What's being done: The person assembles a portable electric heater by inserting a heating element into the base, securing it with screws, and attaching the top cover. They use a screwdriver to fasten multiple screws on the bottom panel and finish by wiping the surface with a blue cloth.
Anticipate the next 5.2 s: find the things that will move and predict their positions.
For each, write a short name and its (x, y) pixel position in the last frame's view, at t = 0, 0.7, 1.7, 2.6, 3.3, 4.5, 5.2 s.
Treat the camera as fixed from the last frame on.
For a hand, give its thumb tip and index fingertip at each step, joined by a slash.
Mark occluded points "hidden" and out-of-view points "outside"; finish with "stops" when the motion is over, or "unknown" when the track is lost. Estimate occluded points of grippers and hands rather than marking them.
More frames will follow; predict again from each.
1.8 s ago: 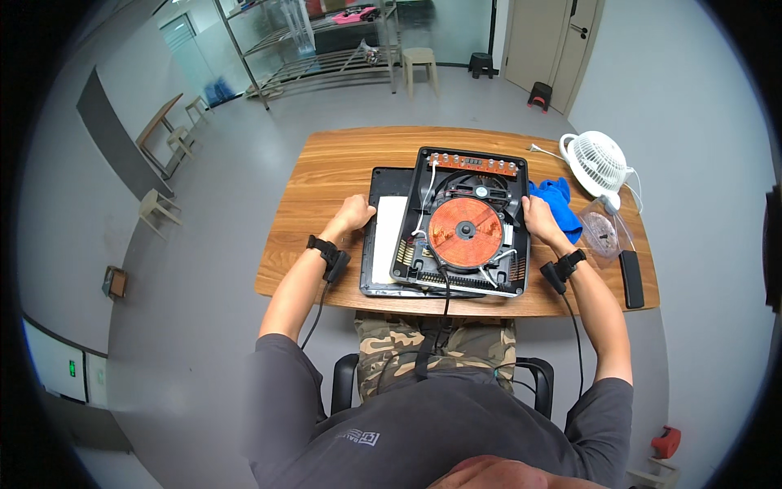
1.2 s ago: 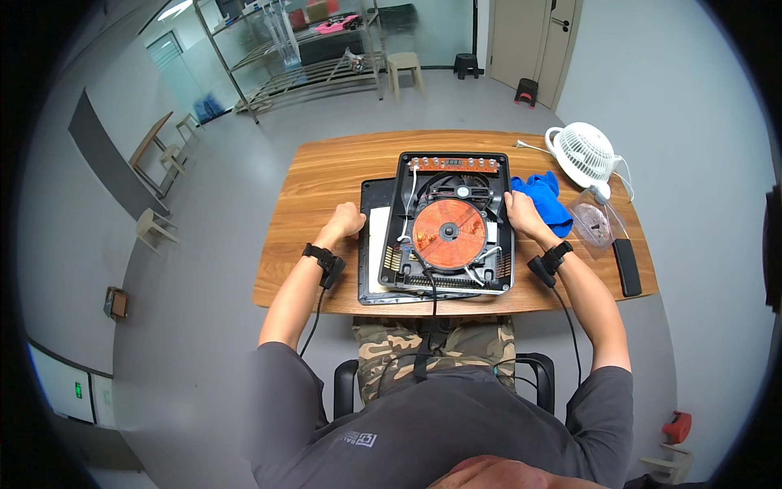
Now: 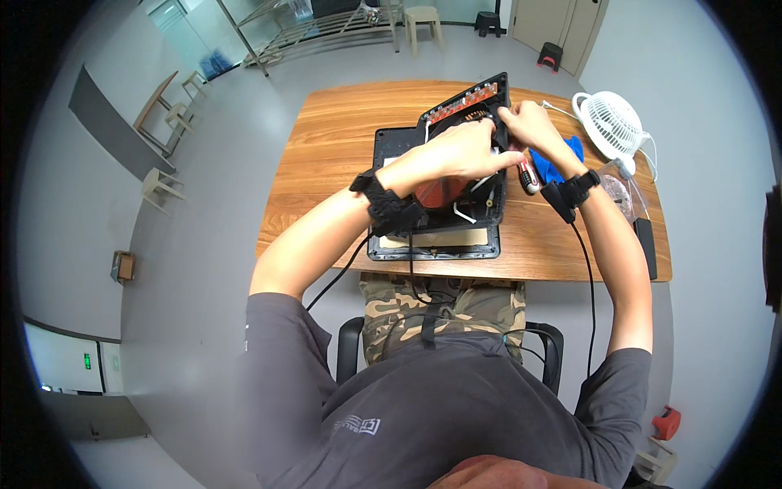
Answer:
black cooker base housing with copper coil and cord: (458, 159) (435, 154) (389, 132) (358, 130) (416, 116) (430, 135) (434, 135)
left hand: (515, 163)/(484, 133) (471, 137)/(461, 133) (383, 94)/(378, 104) (355, 115)/(338, 104) (380, 99)/(375, 102) (372, 128)/(382, 133) (375, 128)/(387, 135)
right hand: (502, 110)/(508, 131) (486, 124)/(473, 146) (397, 227)/(401, 240) (354, 239)/(368, 251) (440, 221)/(446, 232) (485, 208)/(492, 217) (491, 214)/(501, 224)

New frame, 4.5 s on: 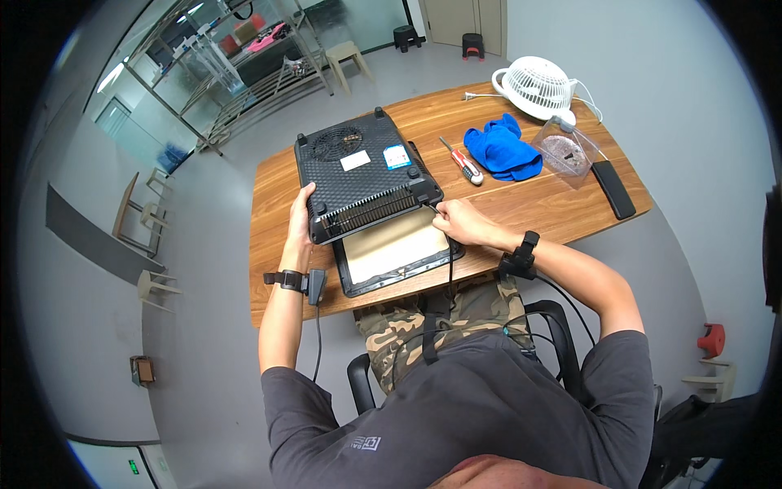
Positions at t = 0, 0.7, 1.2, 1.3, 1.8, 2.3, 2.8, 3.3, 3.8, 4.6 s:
right hand: (435, 220)/(446, 225) (443, 224)/(456, 229) (442, 218)/(454, 224) (443, 216)/(454, 223) (425, 208)/(432, 218) (428, 207)/(423, 217) (428, 202)/(424, 213) (426, 202)/(427, 214) (424, 198)/(423, 211) (421, 182)/(429, 206)

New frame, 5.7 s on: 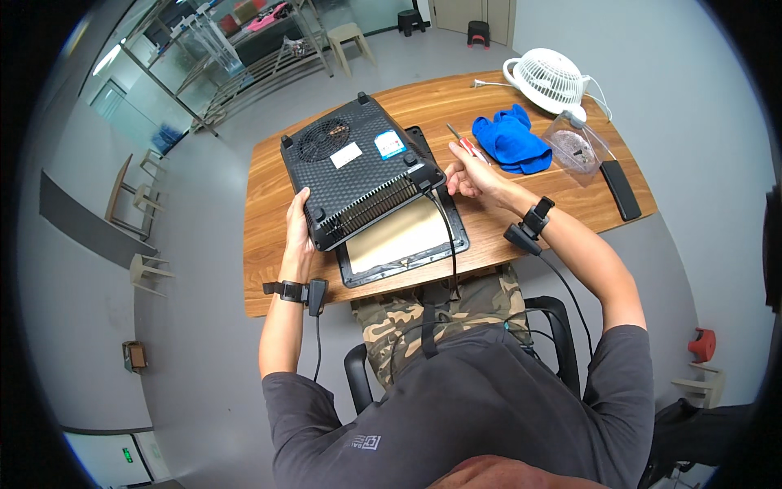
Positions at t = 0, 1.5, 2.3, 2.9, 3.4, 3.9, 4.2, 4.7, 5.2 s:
black cooker base housing with copper coil and cord: (358, 167) (389, 204) (386, 203) (374, 209) (370, 210) (377, 202) (374, 199) (381, 204) (379, 208)
left hand: (306, 189)/(316, 188) (340, 220)/(340, 215) (342, 222)/(326, 207) (345, 225)/(328, 210) (350, 224)/(332, 210) (364, 186)/(334, 173) (366, 190)/(336, 176) (361, 184)/(336, 173) (302, 248)/(304, 242)
right hand: (450, 145)/(448, 183) (436, 210)/(466, 221) (436, 211)/(462, 222) (440, 211)/(470, 216) (447, 192)/(479, 195) (412, 146)/(433, 126) (415, 153)/(431, 127) (413, 150)/(428, 125) (469, 158)/(478, 137)

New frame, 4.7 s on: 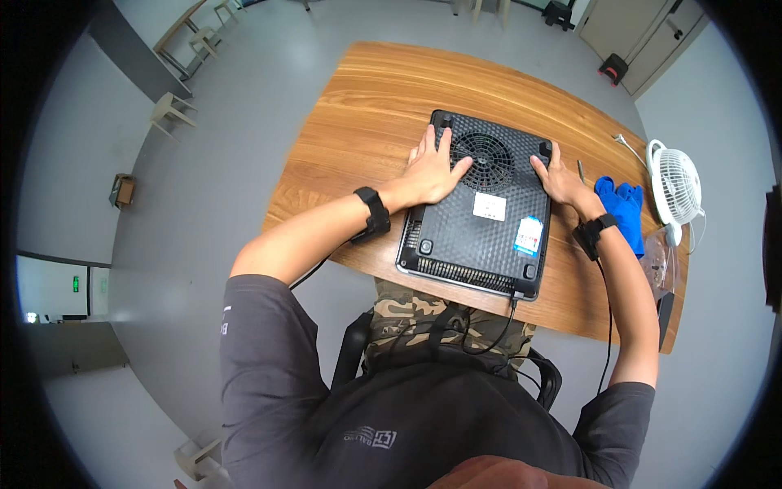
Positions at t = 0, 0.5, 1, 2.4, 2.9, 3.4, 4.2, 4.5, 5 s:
screwdriver with stars-and-stripes handle: (582, 174) (580, 190) (584, 192) (466, 229) (463, 232) (446, 224) (423, 230) (422, 236) (416, 242)
small silver screw: hidden (365, 195) (372, 190) (409, 230) (410, 233) (407, 234) (404, 242) hidden hidden
left hand: (466, 162)/(441, 130) (363, 192)/(368, 185) (372, 194)/(371, 189) (405, 231)/(406, 224) (405, 235)/(407, 228) (403, 237)/(402, 229) (397, 256)/(400, 247) (388, 256)/(398, 244) (391, 263)/(398, 249)
right hand: (532, 159)/(556, 141) (572, 199)/(590, 186) (586, 208)/(596, 203) (483, 249)/(482, 224) (481, 250)/(480, 226) (447, 238)/(471, 205) (415, 245)/(430, 214) (410, 257)/(424, 223) (399, 270)/(416, 237)

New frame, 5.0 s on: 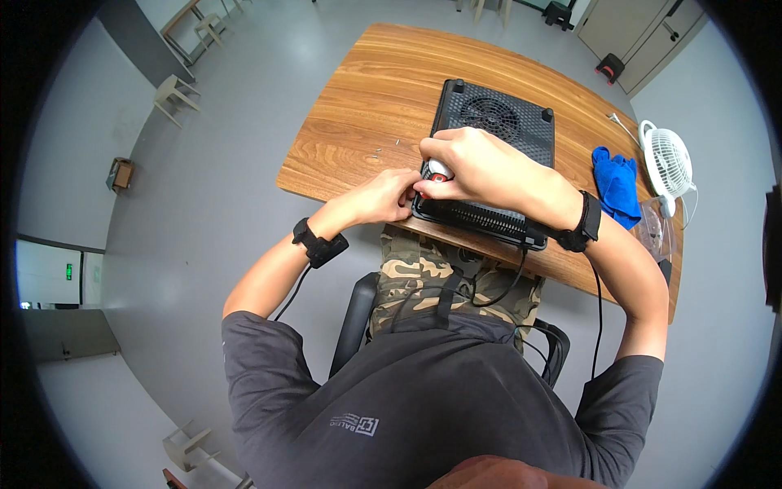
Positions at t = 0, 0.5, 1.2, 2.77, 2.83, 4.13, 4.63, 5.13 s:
screwdriver with stars-and-stripes handle: (436, 175) (428, 177) (427, 185) (423, 183) (422, 185) (424, 189) (423, 184) hidden
left hand: (407, 208)/(413, 194) (408, 211)/(415, 196) (416, 187)/(423, 184) (424, 181)/(429, 180) (424, 181)/(431, 180) (424, 184)/(427, 180) (425, 180)/(428, 174) (428, 186)/(433, 178)
right hand: (424, 190)/(439, 163) (419, 190)/(435, 164) (418, 171)/(430, 153) (423, 176)/(421, 154) (427, 178)/(418, 156) (424, 181)/(419, 163) (422, 175)/(426, 163) (413, 180)/(432, 166)

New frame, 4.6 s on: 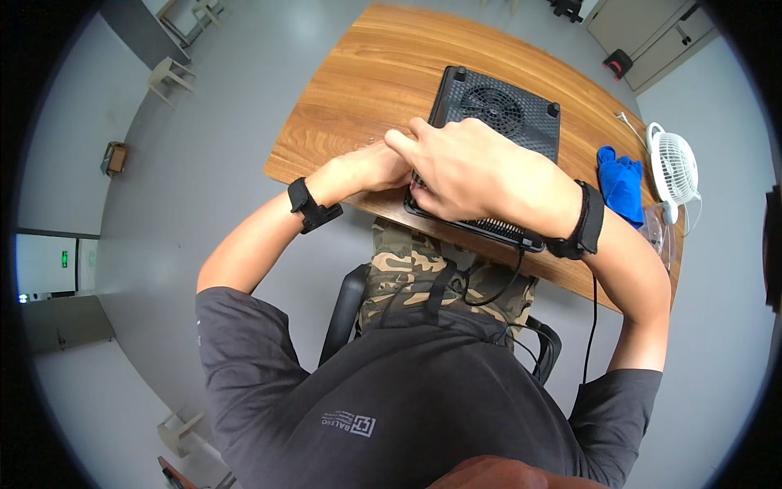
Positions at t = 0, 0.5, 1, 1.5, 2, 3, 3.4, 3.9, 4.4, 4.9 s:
screwdriver with stars-and-stripes handle: (417, 180) hidden hidden hidden (417, 188) hidden hidden hidden (487, 129) (504, 117)
small silver screw: hidden hidden hidden hidden hidden hidden (371, 140) (371, 140) (376, 128) (442, 134)
left hand: (420, 172)/(424, 166) (423, 178)/(429, 170) (419, 175)/(424, 168) (421, 180)/(422, 170) (420, 174)/(420, 167) (425, 173)/(421, 167) (368, 143)/(375, 128) (373, 140)/(372, 132) (375, 133)/(370, 128) (429, 139)/(436, 133)
right hand: (416, 171)/(420, 156) (405, 175)/(427, 160) (402, 176)/(429, 167) (412, 180)/(426, 165) (415, 179)/(411, 157) (407, 186)/(430, 176) (416, 182)/(437, 172) (407, 172)/(436, 157) (489, 123)/(514, 113) (518, 114)/(536, 112)

